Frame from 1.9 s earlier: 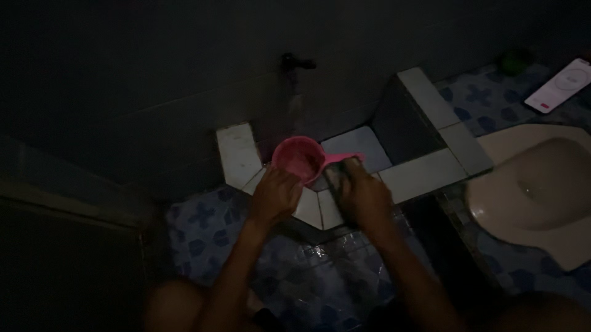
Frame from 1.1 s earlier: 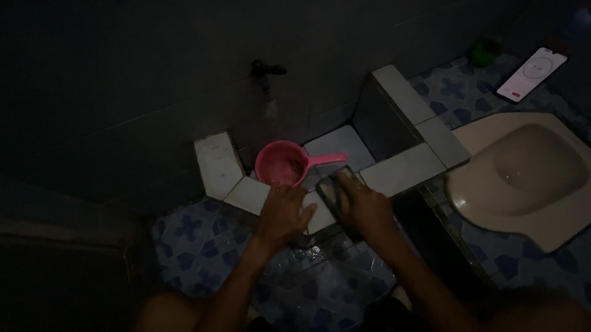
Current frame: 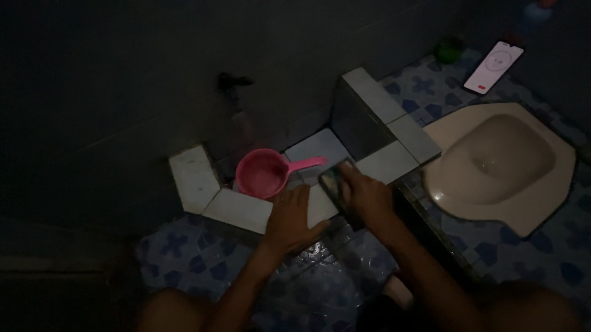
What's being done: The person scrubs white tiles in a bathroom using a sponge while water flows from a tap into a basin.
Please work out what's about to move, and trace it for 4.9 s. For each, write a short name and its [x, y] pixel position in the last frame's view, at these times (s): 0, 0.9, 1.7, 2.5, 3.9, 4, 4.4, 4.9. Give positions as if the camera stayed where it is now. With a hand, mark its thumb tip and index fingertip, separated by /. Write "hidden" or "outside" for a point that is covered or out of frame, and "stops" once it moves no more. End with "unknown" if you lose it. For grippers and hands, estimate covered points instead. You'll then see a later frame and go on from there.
dark green scrubbing sponge: [341, 186] [380, 168] [379, 177] [416, 160] [399, 134] [397, 147] [403, 136] [406, 143]
left hand: [326, 224]/[307, 186] [342, 216]/[321, 179] [363, 205]/[341, 169] [375, 199]/[353, 161] [379, 195]/[358, 157] stops
right hand: [344, 184]/[341, 167] [383, 161]/[385, 146] [382, 171]/[382, 156] [424, 157]/[422, 141] [403, 129]/[399, 116] [402, 141]/[396, 128] [409, 129]/[410, 115] [408, 134]/[407, 122]

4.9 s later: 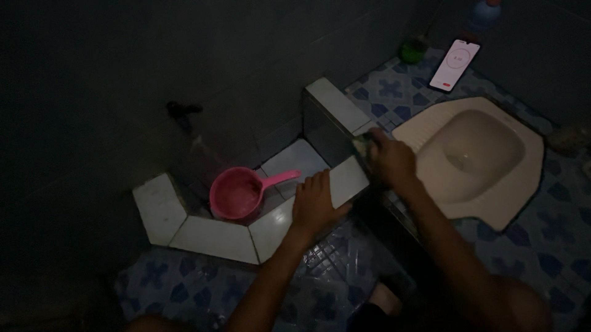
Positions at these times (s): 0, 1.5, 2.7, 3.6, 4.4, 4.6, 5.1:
dark green scrubbing sponge: [370, 153] [314, 198] [266, 217] [259, 249] [246, 244] [278, 231] [302, 215]
left hand: [349, 206]/[327, 171] [297, 242]/[272, 207] [229, 233]/[226, 223] [199, 229]/[199, 219] [211, 229]/[208, 217] [228, 233]/[224, 218] [287, 235]/[265, 210]
right hand: [371, 144]/[369, 131] [320, 194]/[319, 176] [267, 210]/[264, 195] [263, 250]/[258, 228] [250, 240]/[239, 219] [282, 232]/[274, 214] [306, 214]/[299, 195]

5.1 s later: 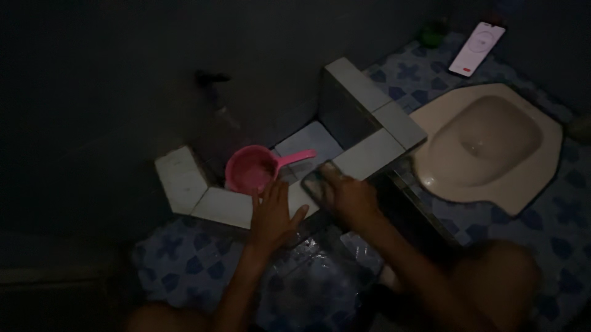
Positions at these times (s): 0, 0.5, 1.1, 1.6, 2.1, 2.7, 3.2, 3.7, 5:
dark green scrubbing sponge: [322, 187] [353, 174] [383, 158] [400, 139] [398, 119] [391, 103] [380, 90] [368, 87] [343, 60]
left hand: [307, 206]/[286, 182] [346, 199]/[319, 168] [370, 182]/[345, 151] [389, 169]/[365, 137] [401, 160]/[374, 135] [407, 153]/[382, 121] stops
right hand: [326, 186]/[320, 168] [358, 170]/[354, 154] [387, 155]/[383, 139] [406, 135]/[404, 123] [403, 119]/[402, 104] [396, 100]/[393, 88] [385, 86]/[381, 74] [372, 81]/[369, 70] [342, 56]/[339, 46]

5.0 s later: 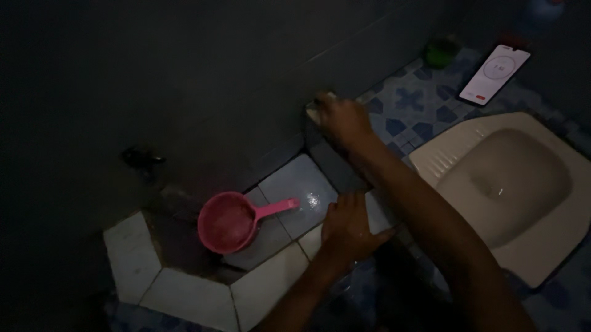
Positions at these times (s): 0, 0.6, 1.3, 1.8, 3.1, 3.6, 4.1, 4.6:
dark green scrubbing sponge: [322, 112] [338, 116] [337, 120] [333, 121] [349, 141] [347, 148] [363, 165] [373, 164]
left hand: [394, 232]/[363, 192] [355, 269]/[333, 219] [324, 290]/[300, 243] [320, 295]/[299, 245] [323, 292]/[300, 244] [322, 297]/[301, 247] [345, 279]/[319, 230] [372, 257]/[348, 209]
right hand: [321, 107]/[318, 95] [320, 125]/[309, 109] [323, 130]/[309, 113] [314, 126]/[304, 113] [332, 153]/[320, 142] [326, 156]/[317, 151] [337, 187]/[344, 178] [346, 189]/[355, 183]

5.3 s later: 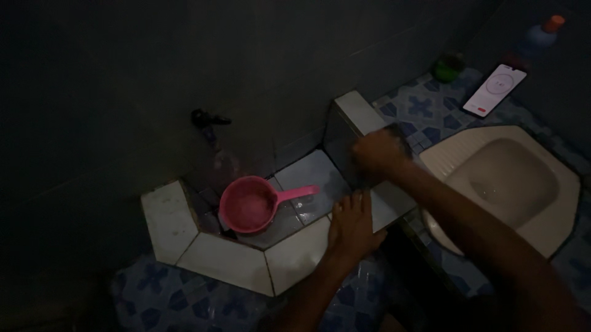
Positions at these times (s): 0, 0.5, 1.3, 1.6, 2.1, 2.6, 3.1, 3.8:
dark green scrubbing sponge: [389, 147] [389, 143] [371, 136] [378, 134] [379, 129] [365, 122] [357, 110] [374, 108]
right hand: [365, 168]/[373, 162] [357, 161]/[369, 153] [344, 149]/[355, 143] [348, 149]/[364, 138] [352, 147]/[363, 138] [335, 141]/[354, 133] [325, 131]/[338, 125] [342, 126]/[358, 116]

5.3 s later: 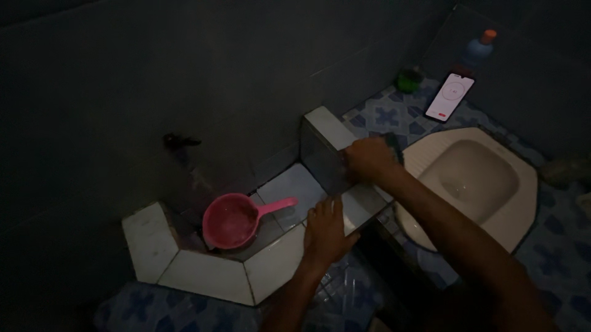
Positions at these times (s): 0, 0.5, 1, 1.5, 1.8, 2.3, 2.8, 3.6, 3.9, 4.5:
dark green scrubbing sponge: [380, 155] [367, 158] [353, 176] [340, 191] [347, 191] [348, 191] [342, 192] [326, 200] [328, 203] [319, 209]
left hand: [358, 236]/[338, 195] [352, 239]/[333, 198] [333, 258]/[309, 218] [330, 261]/[307, 220] [330, 263]/[307, 220] [333, 254]/[306, 217] [329, 261]/[306, 219] [318, 272]/[292, 232] [310, 273]/[287, 233] [310, 275]/[287, 233]
right hand: [351, 175]/[360, 165] [340, 176]/[350, 166] [331, 182]/[343, 168] [331, 180]/[335, 176] [337, 174]/[344, 169] [338, 178]/[349, 174] [334, 179]/[344, 176] [316, 188]/[325, 183] [315, 189]/[328, 187] [307, 192]/[317, 187]

